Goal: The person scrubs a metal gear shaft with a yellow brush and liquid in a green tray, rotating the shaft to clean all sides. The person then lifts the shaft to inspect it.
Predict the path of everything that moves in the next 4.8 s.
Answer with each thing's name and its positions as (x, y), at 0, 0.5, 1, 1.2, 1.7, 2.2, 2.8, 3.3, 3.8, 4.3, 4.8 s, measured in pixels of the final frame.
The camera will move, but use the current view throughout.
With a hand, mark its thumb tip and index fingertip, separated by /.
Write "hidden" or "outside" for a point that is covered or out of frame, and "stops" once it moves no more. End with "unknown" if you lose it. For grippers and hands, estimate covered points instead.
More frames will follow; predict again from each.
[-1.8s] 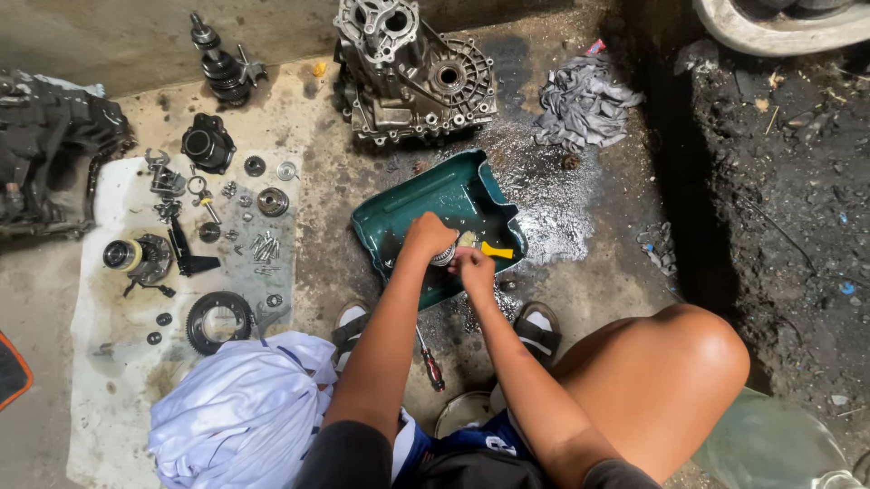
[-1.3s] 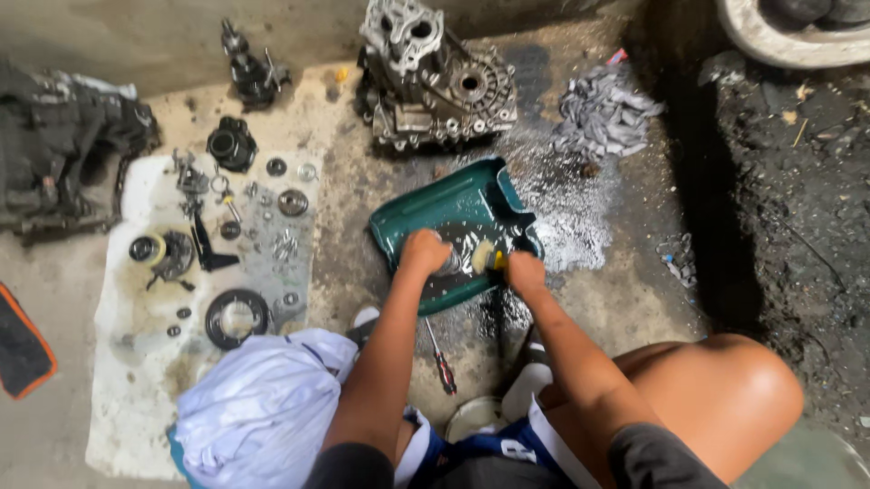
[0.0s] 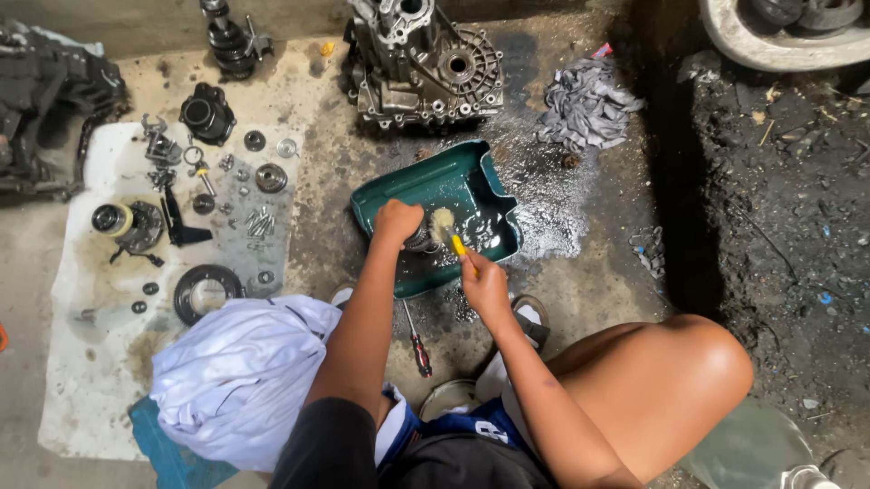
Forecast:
yellow-handled brush: (453, 238) (470, 247) (473, 247) (475, 246) (456, 241) (454, 250) (483, 241) (472, 245) (468, 237) (461, 243) (479, 238)
left hand: (416, 205)/(406, 221) (425, 202)/(411, 219) (435, 219)/(419, 233) (429, 222)/(417, 232) (424, 216)/(416, 231) (417, 214)/(415, 231) (424, 219)/(412, 233) (423, 213)/(411, 229) (429, 212)/(417, 223) (419, 208)/(407, 218) (432, 213)/(416, 221)
right hand: (461, 257)/(461, 250) (475, 256)/(475, 251) (465, 243)/(469, 235) (469, 244)/(474, 232) (456, 246)/(461, 239) (448, 246)/(451, 231) (478, 238)/(482, 227) (465, 247)/(465, 231) (465, 237)/(471, 225) (457, 240)/(461, 228) (475, 234)/(478, 222)

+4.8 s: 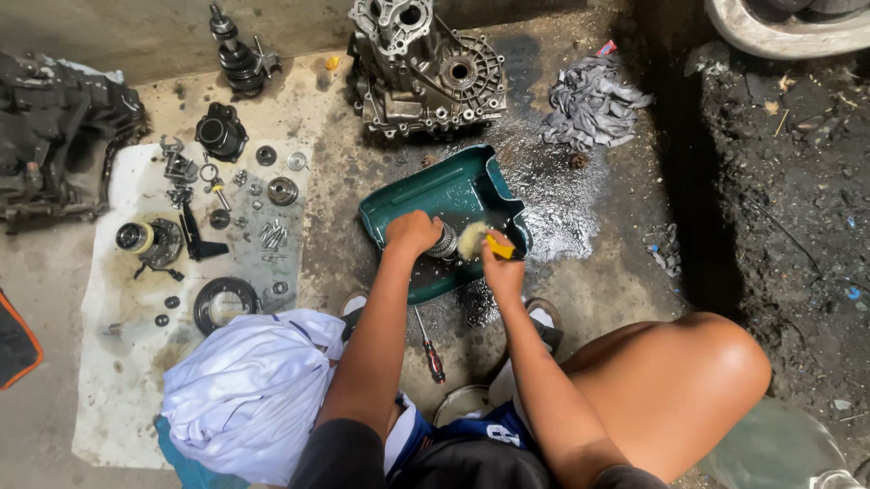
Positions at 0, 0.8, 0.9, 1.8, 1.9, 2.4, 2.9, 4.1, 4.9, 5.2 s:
metal gear shaft: (440, 242) (430, 253) (431, 253) (432, 253) (429, 254) (433, 259) (442, 254) (444, 255) (433, 252) (441, 251)
yellow-handled brush: (487, 243) (474, 249) (484, 241) (482, 239) (473, 243) (487, 242) (479, 245) (497, 240) (470, 249) (475, 244)
left hand: (439, 220)/(424, 228) (422, 240)/(414, 230) (426, 239)/(418, 232) (423, 242)/(420, 233) (425, 245)/(424, 236) (423, 248)/(418, 242) (440, 231)/(431, 233) (438, 235)/(431, 230) (423, 225)/(412, 220) (432, 229)/(420, 222)
right hand: (483, 238)/(486, 227) (467, 247)/(465, 235) (476, 235)/(475, 225) (474, 232)/(475, 225) (469, 235)/(468, 230) (478, 243)/(481, 234) (479, 242)/(480, 232) (491, 233)/(495, 224) (477, 242)/(474, 237) (486, 235)/(484, 233)

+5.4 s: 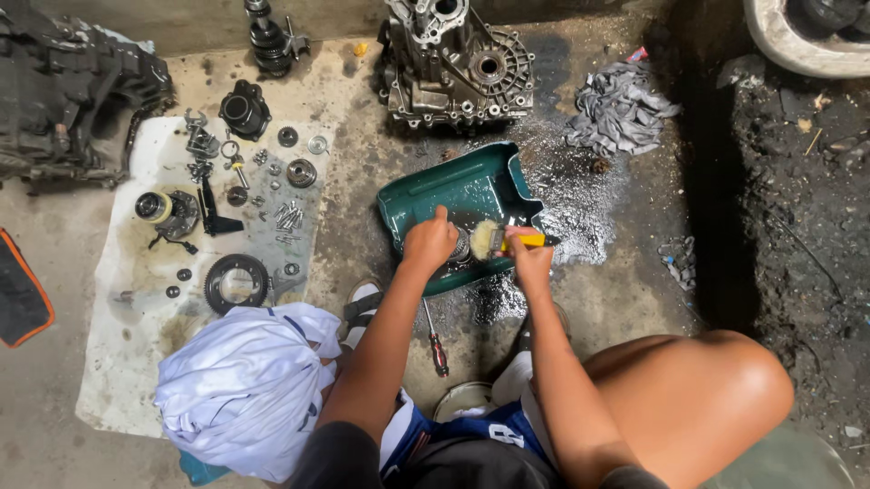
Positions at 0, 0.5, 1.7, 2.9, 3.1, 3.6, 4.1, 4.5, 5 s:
left hand: (451, 224)/(442, 217) (450, 234)/(435, 219) (447, 226)/(442, 218) (447, 222)/(436, 225) (449, 223)/(440, 223) (455, 234)/(448, 223) (459, 244)/(450, 233) (452, 227)/(444, 220) (454, 225)/(449, 219)
right hand: (503, 232)/(501, 227) (490, 235)/(489, 222) (496, 234)/(495, 230) (491, 242)/(492, 235) (501, 234)/(500, 229) (499, 238)/(498, 233) (485, 239)/(488, 226) (515, 221)/(514, 215) (509, 224)/(506, 225)

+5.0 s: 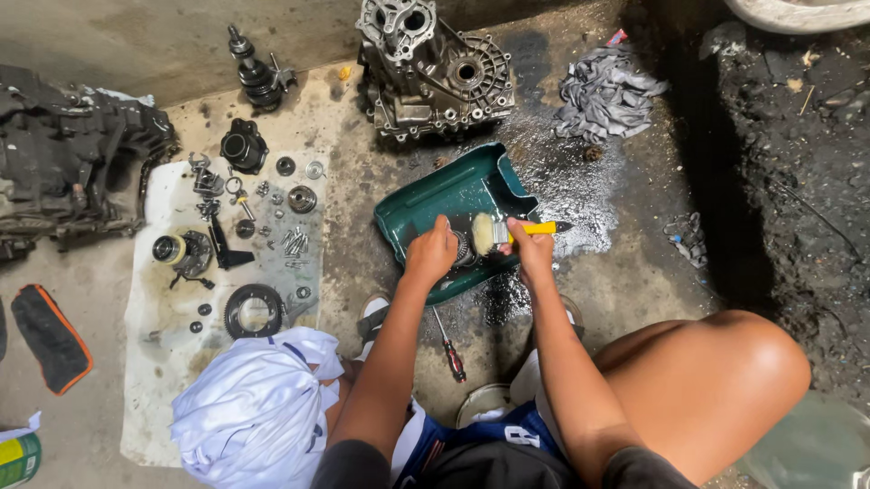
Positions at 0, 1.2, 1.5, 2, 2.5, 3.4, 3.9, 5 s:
yellow-handled brush: (511, 232) (495, 236) (494, 223) (495, 228) (494, 234) (502, 233) (502, 238) (501, 231)
left hand: (451, 231)/(446, 225) (437, 239)/(428, 239) (436, 225)/(429, 226) (443, 227)/(437, 224) (462, 244)/(456, 233) (450, 230)/(443, 226) (455, 229)/(448, 228) (437, 229)/(430, 221)

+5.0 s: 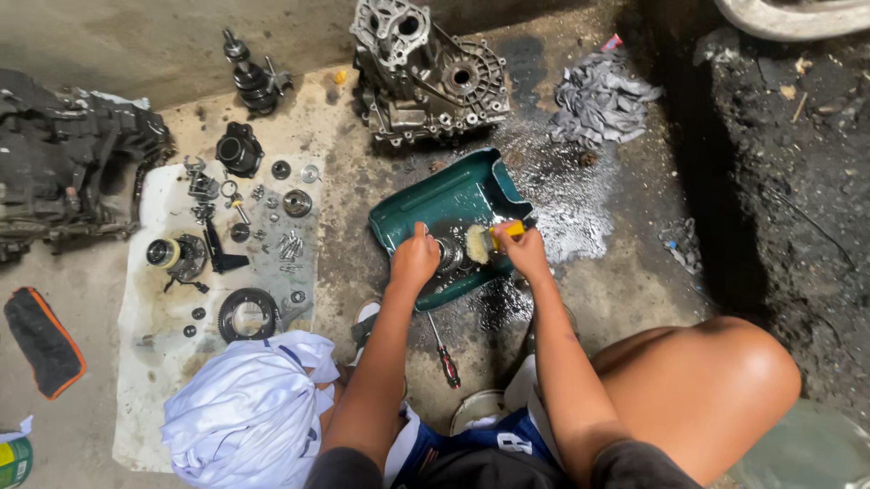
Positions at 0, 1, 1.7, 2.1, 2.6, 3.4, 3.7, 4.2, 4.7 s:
metal gear shaft: (447, 253) (483, 247) (503, 231) (525, 217) (541, 128) (477, 73) (478, 80) (419, 113) (415, 111)
yellow-handled brush: (495, 238) (527, 241) (511, 239) stops
left hand: (433, 234)/(425, 226) (465, 235)/(457, 239) (498, 222)/(487, 227) (518, 178)/(506, 197) (422, 136)/(438, 133) (495, 130)/(490, 108) (501, 120)/(509, 98) (467, 144)/(458, 106) (456, 161)/(450, 119)
right hand: (494, 224)/(490, 226) (518, 234)/(529, 231) (496, 230)/(503, 214) (506, 229)/(530, 206) (512, 139)/(537, 113) (419, 105)/(456, 62) (453, 115)/(481, 30) (405, 148)/(432, 66) (412, 135)/(422, 63)

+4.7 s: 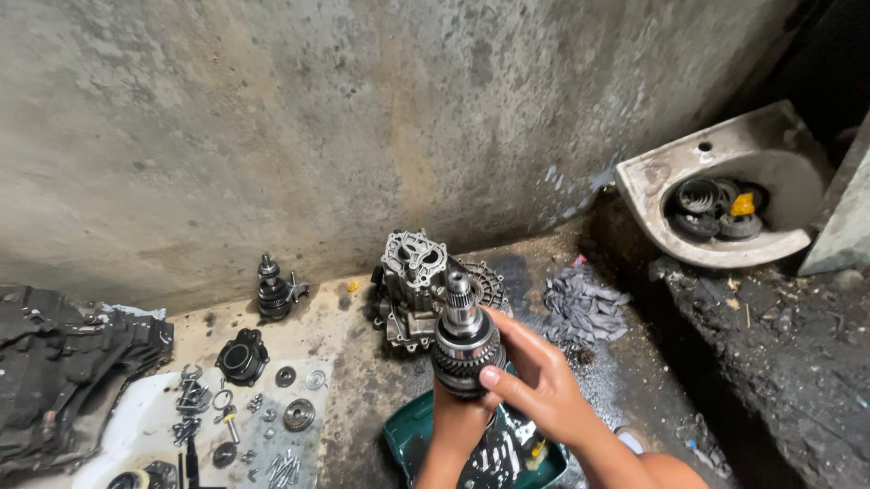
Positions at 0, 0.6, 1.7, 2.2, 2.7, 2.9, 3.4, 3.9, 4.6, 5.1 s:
metal gear shaft: (466, 348) (471, 327) (470, 356) (479, 359) (476, 360) (473, 362) (462, 348) (466, 359) (478, 367) (485, 369)
left hand: (495, 385)/(487, 349) (512, 359)/(506, 355) (429, 341)/(490, 357) (437, 341)/(488, 351) (432, 337)/(500, 357) (432, 328)/(497, 351) (417, 317)/(489, 327) (425, 327)/(498, 334) (424, 328)/(508, 352) (430, 333)/(513, 349)
right hand: (481, 376)/(478, 316) (504, 312)/(500, 295) (501, 321)/(483, 308) (500, 323)/(479, 341) (490, 332)/(476, 337) (499, 328)/(474, 328) (522, 327)/(490, 350) (503, 345)/(499, 321) (500, 332)/(481, 335) (505, 325)/(488, 334)

